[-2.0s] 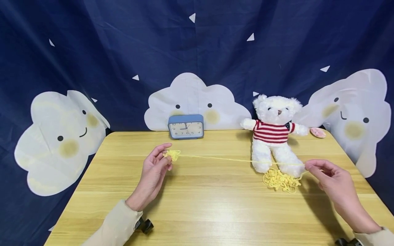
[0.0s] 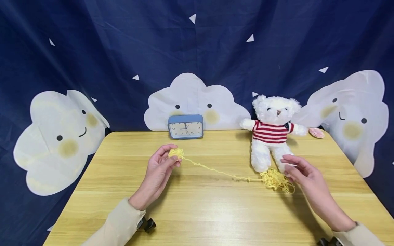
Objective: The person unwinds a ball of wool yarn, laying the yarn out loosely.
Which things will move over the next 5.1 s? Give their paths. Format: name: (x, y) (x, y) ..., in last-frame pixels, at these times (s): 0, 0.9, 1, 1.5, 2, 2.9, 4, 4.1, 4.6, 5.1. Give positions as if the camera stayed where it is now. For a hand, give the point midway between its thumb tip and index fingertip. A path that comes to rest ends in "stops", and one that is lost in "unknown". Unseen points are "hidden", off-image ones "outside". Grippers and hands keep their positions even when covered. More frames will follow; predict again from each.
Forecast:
left hand: (176, 153) (181, 153) (181, 153) (179, 154) (175, 153) (173, 153) (168, 152) (167, 152) (166, 150) (171, 151)
right hand: (283, 164) (211, 169) (208, 171) (214, 173) (237, 172) (278, 168) (319, 163) (323, 163) (315, 175) (306, 174)

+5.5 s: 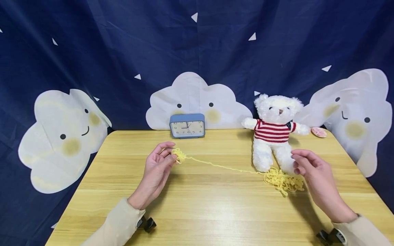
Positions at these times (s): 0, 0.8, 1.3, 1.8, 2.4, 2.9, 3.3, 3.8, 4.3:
yellow wool yarn: (283, 180) (285, 178) (285, 179) (295, 180) (276, 180) (282, 180) stops
left hand: (174, 150) (180, 151) (179, 152) (173, 150) (168, 150) (164, 149) (162, 149) (166, 150) (167, 149)
right hand: (292, 155) (216, 165) (215, 169) (239, 161) (270, 161) (297, 167) (320, 173) (330, 177) (311, 184)

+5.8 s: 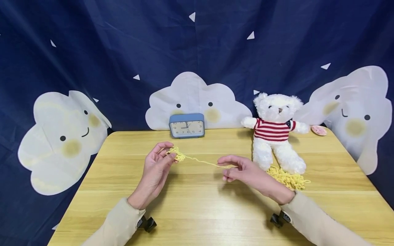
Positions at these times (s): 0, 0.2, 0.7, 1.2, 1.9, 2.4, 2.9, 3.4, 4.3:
yellow wool yarn: (286, 178) (286, 179) (295, 179) (276, 180) (282, 179) (284, 179) (285, 179) (285, 179) (289, 178)
right hand: (221, 168) (220, 172) (240, 163) (265, 156) (297, 160) (311, 169) (306, 180) (304, 165) (229, 164)

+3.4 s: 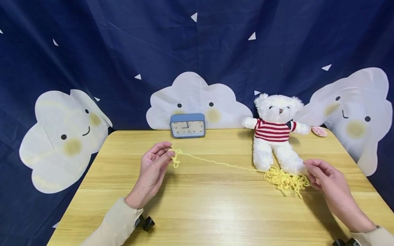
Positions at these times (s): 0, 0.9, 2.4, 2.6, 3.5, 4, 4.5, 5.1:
right hand: (304, 166) (229, 164) (285, 164) (294, 165) (322, 170) (312, 179) (299, 166) (232, 162)

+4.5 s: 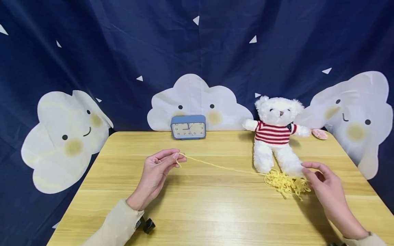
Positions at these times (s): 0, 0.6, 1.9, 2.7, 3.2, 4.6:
yellow wool yarn: (286, 183) (293, 183) (301, 183) (277, 184) (282, 183) (283, 182)
left hand: (178, 153) (178, 153) (190, 165) (199, 180) (211, 172) (237, 182)
right hand: (299, 168) (232, 164) (244, 164) (257, 162) (274, 166) (299, 183)

